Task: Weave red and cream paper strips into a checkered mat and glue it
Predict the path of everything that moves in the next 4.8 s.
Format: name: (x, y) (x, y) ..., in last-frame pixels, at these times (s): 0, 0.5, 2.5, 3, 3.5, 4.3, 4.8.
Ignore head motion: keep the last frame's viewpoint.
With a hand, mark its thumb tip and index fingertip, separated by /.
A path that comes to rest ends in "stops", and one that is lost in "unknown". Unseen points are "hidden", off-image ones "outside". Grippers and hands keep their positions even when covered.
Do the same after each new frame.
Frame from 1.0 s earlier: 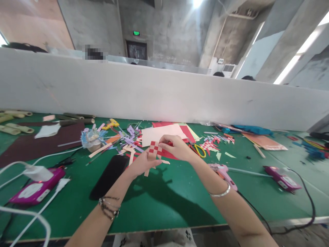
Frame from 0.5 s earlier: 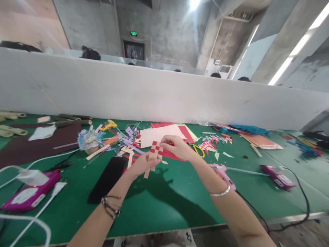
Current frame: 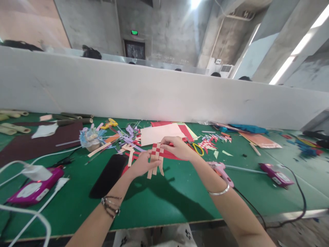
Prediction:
red and cream woven paper mat: (157, 154) (160, 155) (168, 160) (163, 166) (163, 169) (164, 158) (162, 185)
right hand: (161, 145)/(162, 149) (164, 150)/(164, 153) (171, 156)/(173, 162) (165, 162)/(167, 168) (164, 165)/(164, 170) (170, 158)/(169, 160) (170, 198)/(169, 190)

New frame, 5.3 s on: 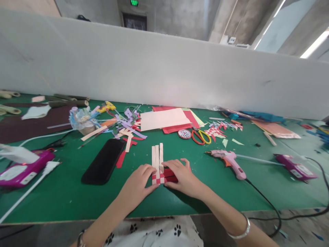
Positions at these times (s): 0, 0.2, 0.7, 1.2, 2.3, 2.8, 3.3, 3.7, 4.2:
left hand: (158, 183)/(157, 176) (158, 182)/(159, 176) (158, 182)/(159, 164) (158, 179)/(159, 161) (155, 178)/(161, 175) (162, 176)/(159, 174) (162, 174)/(162, 172) (158, 168)/(157, 173) (155, 168)/(150, 179)
right hand: (165, 184)/(161, 167) (164, 183)/(160, 167) (164, 179)/(161, 171) (166, 174)/(156, 164) (167, 175)/(166, 172) (168, 172)/(166, 170) (169, 167)/(167, 170) (175, 162)/(171, 162) (179, 186)/(172, 173)

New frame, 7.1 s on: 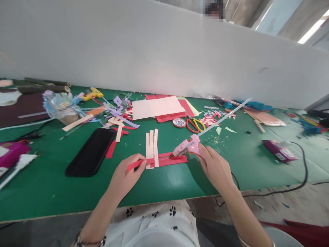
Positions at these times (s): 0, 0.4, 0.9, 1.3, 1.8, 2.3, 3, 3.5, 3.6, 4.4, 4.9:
pink hot glue gun: (191, 146) (202, 146) (210, 147) (229, 145) (223, 148) stops
left hand: (145, 161)/(145, 166) (145, 161)/(145, 166) (145, 161)/(144, 166) (145, 162)/(145, 166) (148, 162)/(148, 165) (150, 170)/(153, 166) (154, 177)/(158, 167) (155, 178)/(159, 168) (155, 178)/(159, 168) (154, 178)/(159, 168) (152, 180)/(158, 169)
right hand: (199, 154)/(197, 147) (210, 155)/(208, 148) (218, 157)/(216, 149) (224, 153)/(230, 152) (169, 161)/(168, 147) (172, 147)/(168, 143) (185, 153)/(178, 151) (183, 153)/(178, 152) (183, 153)/(179, 152) (187, 152)/(182, 148) (161, 171)/(156, 162)

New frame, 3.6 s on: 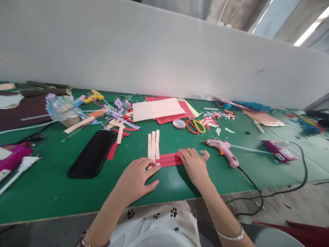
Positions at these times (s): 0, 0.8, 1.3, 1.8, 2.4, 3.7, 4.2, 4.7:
right hand: (183, 154)/(179, 153) (188, 153)/(182, 149) (162, 172)/(157, 163) (163, 172)/(161, 163) (162, 175)/(160, 162) (202, 183)/(203, 191) (176, 169)/(171, 167) (164, 174)/(165, 162)

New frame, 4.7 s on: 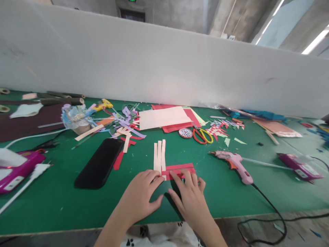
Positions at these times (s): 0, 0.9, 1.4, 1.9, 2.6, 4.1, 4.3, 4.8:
pink hot glue gun: (235, 161) (235, 161) (235, 161) (235, 161) (235, 161) (234, 160) (235, 159) (203, 165)
left hand: (159, 192)/(166, 181) (159, 193)/(166, 180) (159, 192)/(166, 181) (158, 193)/(166, 181) (159, 192)/(163, 184) (158, 169)/(160, 178) (157, 169)/(162, 178) (155, 167)/(157, 178)
right hand: (171, 187)/(172, 174) (189, 183)/(193, 171) (184, 184)/(187, 172) (182, 184)/(183, 172) (195, 173)/(187, 167) (234, 172)/(243, 173) (239, 169)/(242, 169) (200, 182)/(210, 170)

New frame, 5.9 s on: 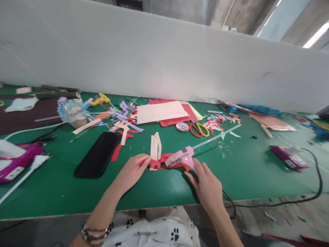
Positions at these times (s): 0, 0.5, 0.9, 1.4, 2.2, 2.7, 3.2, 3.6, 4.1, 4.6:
pink hot glue gun: (185, 158) (186, 158) (189, 158) (197, 158) (213, 159) (236, 157) (229, 154) stops
left hand: (150, 158)/(153, 166) (150, 158)/(154, 166) (151, 159)/(154, 167) (151, 159)/(154, 167) (151, 159)/(157, 165) (151, 158)/(158, 164) (151, 158)/(153, 166) (156, 171)/(156, 168) stops
right hand: (188, 171)/(192, 161) (190, 170)/(192, 161) (195, 169)/(197, 161) (202, 170)/(204, 162) (218, 173)/(220, 164) (232, 169)/(238, 163) (188, 163)/(190, 148) (168, 158)/(165, 161) (189, 162)/(184, 159) (190, 162)/(183, 161)

